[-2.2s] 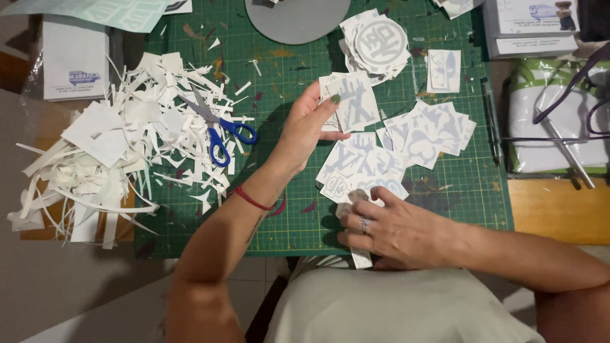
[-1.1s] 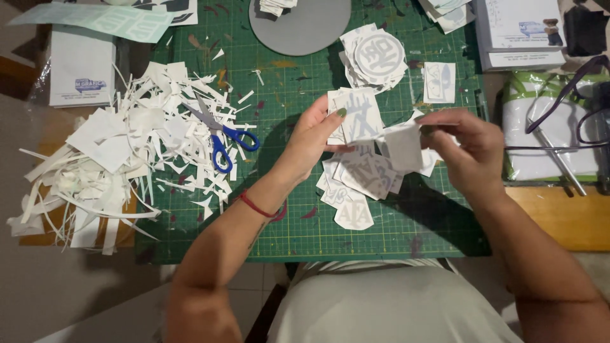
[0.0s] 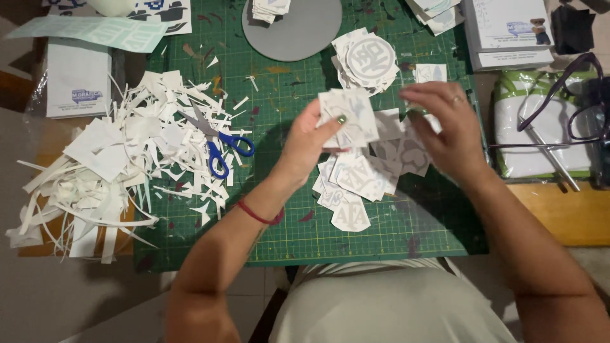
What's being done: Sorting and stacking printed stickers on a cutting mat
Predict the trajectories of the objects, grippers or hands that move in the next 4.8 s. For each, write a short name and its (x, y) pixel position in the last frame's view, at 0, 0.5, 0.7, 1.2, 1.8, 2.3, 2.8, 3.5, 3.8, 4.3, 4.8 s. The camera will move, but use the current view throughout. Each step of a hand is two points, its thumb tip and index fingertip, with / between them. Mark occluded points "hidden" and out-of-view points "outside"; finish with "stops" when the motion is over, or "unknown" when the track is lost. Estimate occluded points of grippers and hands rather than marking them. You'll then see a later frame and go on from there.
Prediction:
stack of square printed stickers: (347, 119) (338, 111) (339, 112) (341, 113) (353, 123) (355, 119) (356, 120) (366, 129) (361, 126) (355, 118) (355, 118)
basketball sticker: (387, 125) (387, 125) (387, 125) (386, 126) (377, 121) (359, 118) (360, 119) (368, 122) hidden hidden hidden
hat and moustache sticker: (414, 155) (414, 155) (414, 155) (414, 155) (414, 155) (414, 155) (417, 148) (384, 140) (367, 125) (359, 117) (361, 117)
dripping LV logo sticker: hidden hidden hidden hidden hidden hidden hidden hidden (404, 147) (408, 145) (421, 132)
left hand: (342, 120)/(341, 103) (332, 109)/(332, 94) (334, 111)/(333, 94) (333, 112)/(335, 95) (346, 125)/(351, 108) (349, 127)/(356, 103) (349, 126)/(356, 104) (354, 127)/(361, 117) (353, 136)/(356, 115) (350, 123)/(354, 102) (350, 123)/(355, 103)
right hand: (411, 111)/(402, 95) (390, 146)/(391, 107) (388, 147)/(390, 108) (389, 132)/(398, 125) (394, 126)/(395, 133) (437, 134)/(438, 121) (415, 166)/(422, 140) (399, 143)/(403, 139) (410, 129)/(410, 112) (413, 162)/(399, 124) (441, 112)/(431, 103)

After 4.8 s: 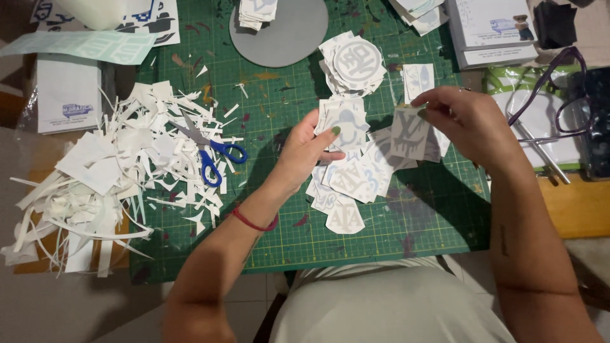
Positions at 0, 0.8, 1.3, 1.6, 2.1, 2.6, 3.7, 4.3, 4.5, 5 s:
stack of square printed stickers: (342, 123) (338, 120) (339, 120) (340, 120) (338, 121) (339, 122) (359, 142) (335, 118) stops
dripping LV logo sticker: (409, 133) (397, 115) (435, 57) (459, 63) (452, 68) (409, 82) (362, 143) (339, 118) stops
lips sticker: hidden (404, 141) (404, 141) (404, 141) (404, 141) (404, 141) (404, 141) (404, 141) (404, 141) (392, 145)
left hand: (337, 128)/(342, 108) (332, 127)/(337, 103) (332, 125)/(334, 106) (331, 125)/(333, 106) (332, 125)/(336, 107) (332, 126)/(335, 108) (355, 143)/(359, 127) (327, 123)/(336, 103) stops
right hand: (427, 113)/(417, 104) (429, 103)/(419, 99) (427, 91)/(427, 88) (431, 87)/(421, 88) (427, 91)/(421, 84) (421, 94)/(419, 88) (387, 126)/(386, 127) (408, 154)/(392, 129) (401, 165)/(389, 135) (402, 159)/(404, 139)

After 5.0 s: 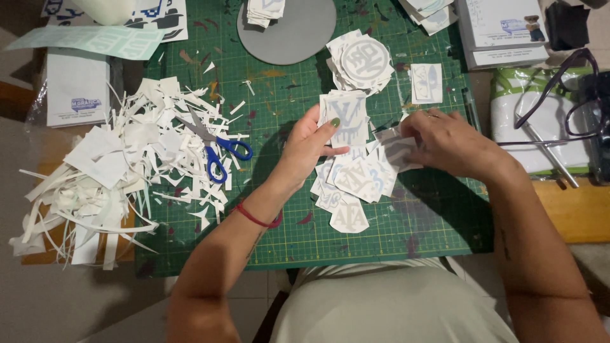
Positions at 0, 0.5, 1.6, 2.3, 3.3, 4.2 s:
stack of square printed stickers: (343, 118) (343, 119) (343, 120) (362, 133) (350, 120) (350, 119)
lips sticker: (400, 146) (402, 145) (406, 144) (369, 129) (359, 122) (359, 120)
left hand: (335, 123)/(342, 100) (334, 124)/(342, 101) (336, 121)/(341, 104) (346, 137)/(357, 119) (345, 128)/(351, 111) (346, 129)/(352, 110)
right hand: (408, 160)/(410, 140) (408, 162)/(401, 127) (414, 137)/(414, 127) (405, 121)/(398, 110) (405, 171)/(397, 143) (408, 169)/(399, 132)

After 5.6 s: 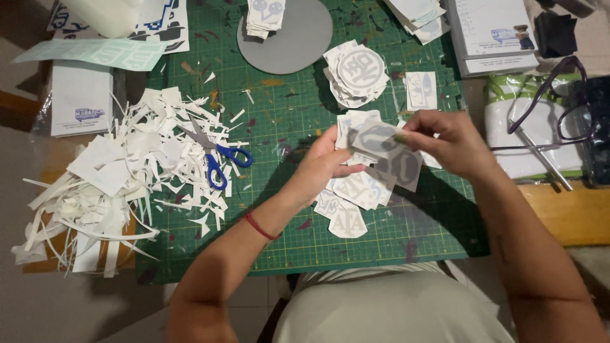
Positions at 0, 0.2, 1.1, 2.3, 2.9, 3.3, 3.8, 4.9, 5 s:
stack of square printed stickers: (358, 136) (364, 141) (346, 124) (348, 130) (352, 133) (342, 122) (361, 135) (344, 124) (344, 124)
lips sticker: (379, 139) (374, 142) (352, 125) (349, 126) (348, 122) (346, 120) hidden hidden hidden
lips sticker: (404, 169) (404, 169) (402, 165) (390, 137) (370, 141) (372, 143) (371, 138) (347, 128) (347, 128)
left hand: (353, 152)/(361, 128) (356, 158)/(363, 128) (341, 135)/(346, 117) (349, 141)/(356, 126) (351, 139)/(354, 125) (335, 127)/(339, 112) (340, 132)/(336, 123) (341, 132)/(338, 113) (340, 132)/(338, 112)
right hand: (402, 137)/(403, 139) (394, 140)/(401, 140) (403, 177)/(404, 143) (420, 129)/(407, 120) (391, 139)/(388, 111) (395, 142)/(384, 116) (394, 133)/(389, 114) (405, 155)/(413, 127) (409, 149)/(417, 124)

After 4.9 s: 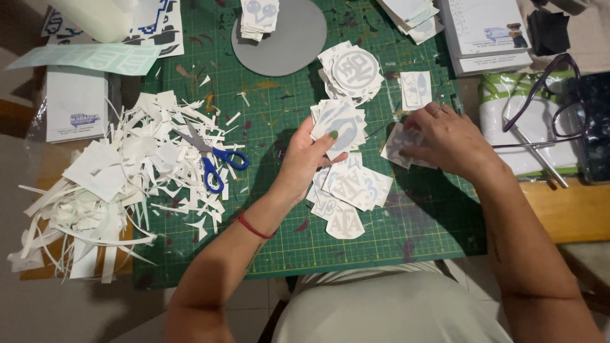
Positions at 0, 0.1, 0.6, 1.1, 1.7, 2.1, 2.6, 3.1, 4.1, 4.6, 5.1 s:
stack of square printed stickers: (338, 125) (338, 125) (339, 125) (340, 125) (353, 138) (361, 151) (347, 137) (347, 138) (358, 143) (346, 135) (346, 135)
grey cartoon sticker: (400, 145) (400, 145) (400, 145) (402, 146) (383, 154) (365, 158) (352, 145) (352, 146) hidden hidden hidden
spiky penguin sticker: hidden hidden hidden hidden (420, 147) (420, 147) (420, 147) (422, 142) (361, 146) (352, 138) (351, 139)
left hand: (335, 134)/(333, 114) (335, 133)/(332, 113) (335, 134)/(334, 115) (337, 135)/(338, 114) (349, 146)/(350, 126) (362, 157)/(358, 133) (343, 143)/(348, 121) (344, 144)/(348, 121) (351, 153)/(356, 129) (340, 143)/(345, 122) (342, 140)/(347, 121)
right hand: (400, 154)/(408, 127) (405, 149)/(412, 123) (420, 130)/(424, 120) (423, 136)/(425, 132) (402, 136)/(399, 134) (385, 144)/(381, 127) (423, 154)/(416, 122) (425, 153)/(426, 126) (440, 106)/(446, 109) (428, 158)/(438, 127) (430, 157)/(441, 135)

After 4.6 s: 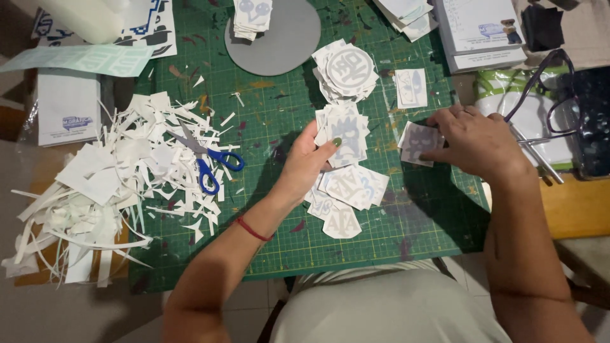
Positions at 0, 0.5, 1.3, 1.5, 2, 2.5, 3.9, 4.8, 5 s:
stack of square printed stickers: (341, 133) (341, 133) (347, 140) (354, 146) (338, 131) (328, 124) (358, 61) (345, 74) (345, 74)
spiky penguin sticker: (418, 144) (419, 145) (377, 146) (363, 148) (346, 131) (334, 125) hidden hidden hidden
spiky penguin sticker: hidden hidden (396, 162) (381, 160) (365, 143) (394, 134) (362, 63) (347, 75) (347, 75)
loose pile of lettered stickers: (347, 191) (347, 191) (347, 191) (347, 191) (347, 191) (347, 191) (347, 191) (334, 193) (337, 182)
left hand: (335, 141)/(340, 121) (337, 139)/(342, 119) (343, 145)/(347, 126) (355, 152)/(351, 126) (331, 138)/(328, 119) (321, 127)/(318, 112) (348, 57)/(339, 22) (319, 185)/(323, 146) (315, 235)/(309, 182)
right hand: (423, 155)/(433, 124) (426, 155)/(437, 132) (395, 148)/(388, 144) (382, 146)/(376, 135) (389, 142)/(382, 134) (412, 118)/(405, 109) (470, 73)/(473, 64) (345, 207)/(335, 164) (353, 186)/(351, 149)

